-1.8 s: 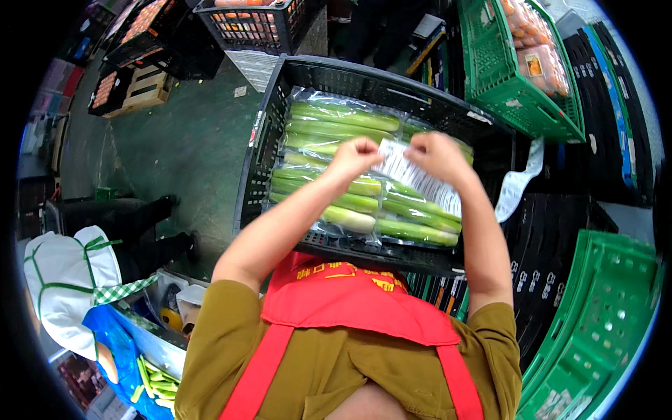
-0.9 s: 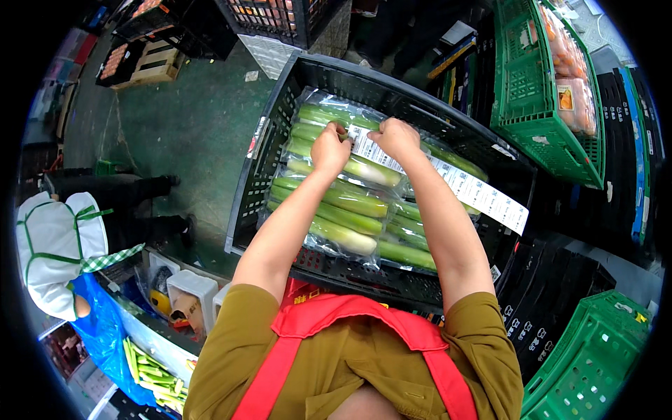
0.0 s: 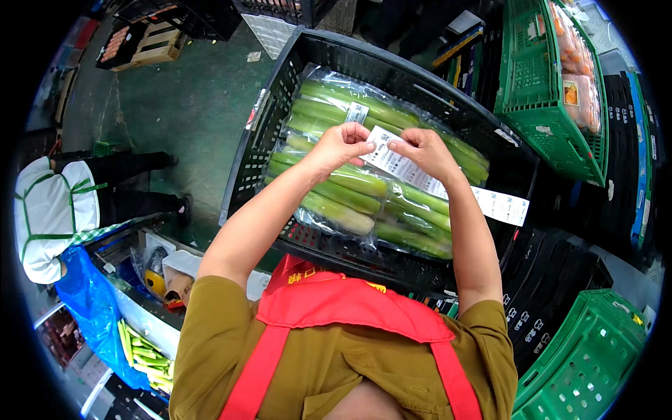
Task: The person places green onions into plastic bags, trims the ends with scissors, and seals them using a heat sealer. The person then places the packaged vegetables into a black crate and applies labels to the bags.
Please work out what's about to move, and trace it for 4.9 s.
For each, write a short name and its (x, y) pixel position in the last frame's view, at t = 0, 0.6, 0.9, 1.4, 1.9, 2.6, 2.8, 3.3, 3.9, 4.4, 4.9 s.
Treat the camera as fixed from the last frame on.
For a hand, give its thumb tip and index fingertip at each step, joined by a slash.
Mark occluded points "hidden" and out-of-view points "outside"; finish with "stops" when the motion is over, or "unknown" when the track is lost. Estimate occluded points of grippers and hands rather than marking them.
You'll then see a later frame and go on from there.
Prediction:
long white label strip: (441, 185) (430, 186) (426, 198) (419, 212) (460, 225) (468, 230) (468, 224) (471, 225) (491, 189) (488, 182) (484, 187)
small white printed label: (375, 144) (346, 152) (334, 173) (326, 185) (329, 186) (323, 186) stops
small white printed label: hidden hidden hidden hidden hidden (439, 196) (439, 194) (442, 205) (473, 165) (463, 158) (446, 160)
left hand: (375, 147)/(373, 142) (340, 152)/(336, 150) (331, 175)/(327, 173) (318, 183)/(311, 180) (332, 185)/(327, 177) (429, 199)/(429, 194) (429, 197)/(427, 193) (434, 207)/(430, 206) (412, 207)/(426, 181) (409, 209)/(423, 183) (413, 203)/(424, 177)
right hand: (392, 144)/(401, 151) (357, 150)/(373, 153) (357, 172)/(369, 174) (340, 184)/(355, 184) (419, 194)/(435, 199) (448, 200)/(454, 204) (448, 198)/(458, 204) (467, 209)/(472, 210) (496, 174)/(502, 181) (483, 166)/(489, 171) (465, 164)/(472, 164)

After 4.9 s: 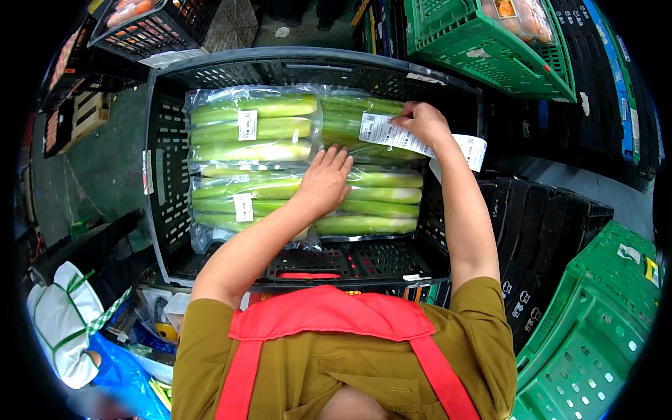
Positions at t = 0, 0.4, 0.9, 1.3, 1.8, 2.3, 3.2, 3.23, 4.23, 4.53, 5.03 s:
long white label strip: (425, 142) (424, 143) (436, 178) (416, 210) (415, 208) (420, 209) (419, 217) (419, 217) (493, 259) (506, 385) outside
small white printed label: hidden hidden (400, 154) (370, 200) (372, 189) (373, 196) (373, 206) stops
left hand: (348, 186)/(351, 155) (372, 167)/(375, 132) (380, 172)/(383, 150) (372, 205)/(373, 198) (368, 188)/(368, 183) (372, 194)/(368, 193) (350, 232)/(368, 209) (349, 234)/(369, 209) (359, 229)/(374, 202) (425, 256)/(462, 209) (386, 389)/(419, 373)
right hand: (394, 124)/(404, 120) (394, 120)/(410, 121) (431, 159)/(445, 165) (401, 199)/(410, 180) (389, 185)/(405, 183) (403, 193)/(415, 191) (391, 199)/(402, 196) (390, 199)/(401, 196) (508, 230)/(507, 218) (553, 334)/(544, 318) outside/(518, 416)

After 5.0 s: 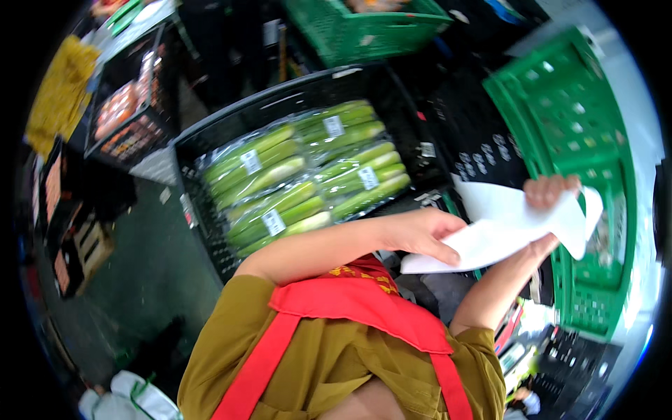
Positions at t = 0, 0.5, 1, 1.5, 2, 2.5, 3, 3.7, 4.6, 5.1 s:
long white label strip: (509, 223) (547, 260) (460, 145) (377, 98) (374, 74) (380, 113) (403, 125) (438, 173) stops
clear plastic bag of green stalks: hidden hidden hidden hidden hidden hidden hidden (526, 307) (539, 288) (570, 364)
left hand: (455, 267)/(473, 245) (464, 266)/(494, 224) (456, 126)/(459, 118) (367, 65)/(372, 65) (319, 38)/(324, 34) (299, 68)/(309, 62) (336, 63)/(328, 66) (428, 173)/(411, 180) (456, 265)/(455, 264) (475, 302)/(472, 305)
right hand: (582, 200)/(567, 190) (568, 251)/(577, 232) (480, 120)/(482, 106) (440, 189)/(438, 189) (431, 199)/(426, 190) (440, 160)/(444, 162) (459, 194)/(464, 187) (514, 319)/(509, 317) (551, 311)/(548, 310) (579, 390)/(576, 388)

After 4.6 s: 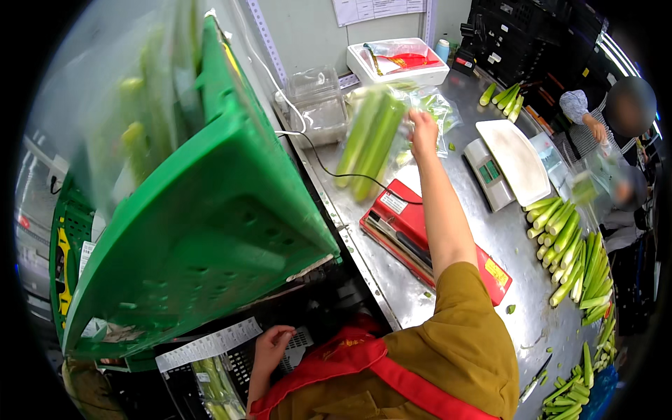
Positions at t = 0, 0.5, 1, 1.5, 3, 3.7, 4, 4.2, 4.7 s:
clear plastic bag of green stalks: (373, 140) (500, 122) (489, 360) (486, 357) (488, 352) (492, 365) stops
left hand: (289, 334)/(292, 330) (327, 329)/(332, 330) (459, 339)/(463, 328) (462, 344)/(471, 329) (468, 331)/(474, 325) (502, 335)/(507, 327) (512, 330)/(515, 331) stops
right hand: (412, 110)/(409, 116) (583, 93)/(574, 99) (556, 358)/(548, 357) (504, 373)/(509, 359) outside (536, 354)/(529, 354) (541, 353)/(536, 347) (562, 359)/(561, 352) (528, 344)/(529, 336)

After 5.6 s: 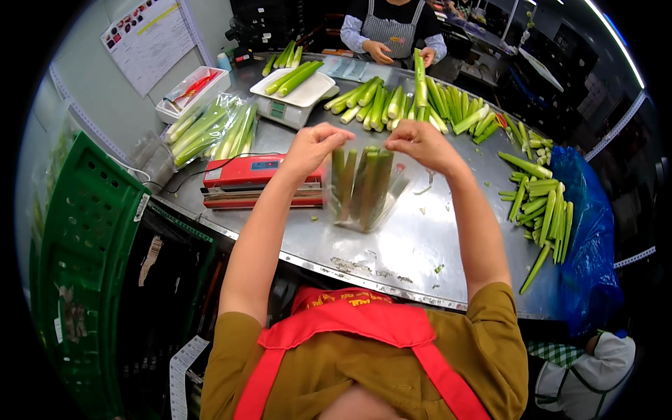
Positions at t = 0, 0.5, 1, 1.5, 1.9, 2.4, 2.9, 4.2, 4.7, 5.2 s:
clear plastic bag of green stalks: (363, 186) (377, 177) (376, 177) (377, 178) (379, 189) (368, 209) (370, 206) (374, 205) stops
scissors with orange and yellow handles: (468, 260) (468, 260) (468, 260) (468, 260) (468, 260) (468, 260) (474, 257) (507, 163) (451, 185) (440, 175)
left hand: (343, 137)/(351, 137) (364, 132)/(366, 132) (359, 131)/(360, 133) (356, 164)/(359, 147) (344, 169)/(348, 164) (330, 193)/(336, 184) (334, 191)/(339, 179) (345, 190)/(349, 178) (353, 195)/(353, 178) (363, 193)/(358, 172)
right hand: (389, 147)/(391, 145) (405, 143)/(405, 140) (409, 141)/(408, 140) (418, 164)/(414, 146) (427, 183)/(417, 177) (462, 244)/(472, 251) (472, 270)/(481, 267) (564, 189)/(501, 154) (450, 219)/(455, 188) (452, 205)/(455, 180)

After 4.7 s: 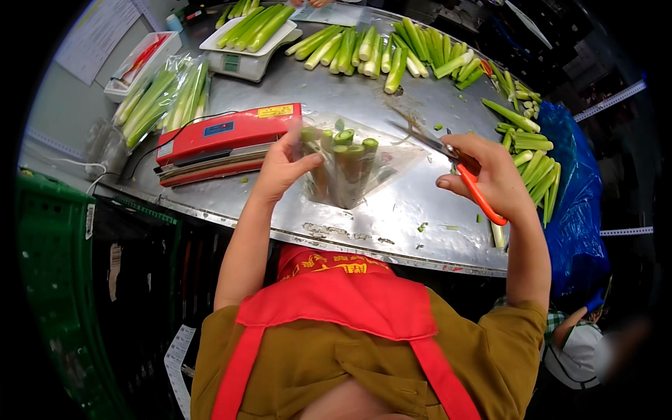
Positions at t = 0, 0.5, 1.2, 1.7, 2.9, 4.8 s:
scissors with orange and yellow handles: (457, 160) (450, 142) (445, 144) (430, 149) (447, 144) (433, 139)
left hand: (321, 157)/(319, 135) (333, 153)/(325, 128) (333, 153)/(321, 120) (338, 154)/(324, 124) (345, 156)/(340, 160) (344, 132)/(343, 122)
right hand: (442, 187)/(448, 148) (445, 170)/(447, 138) (447, 168)/(442, 137) (431, 173)/(440, 142) (445, 179)/(452, 143) (433, 166)/(443, 138)

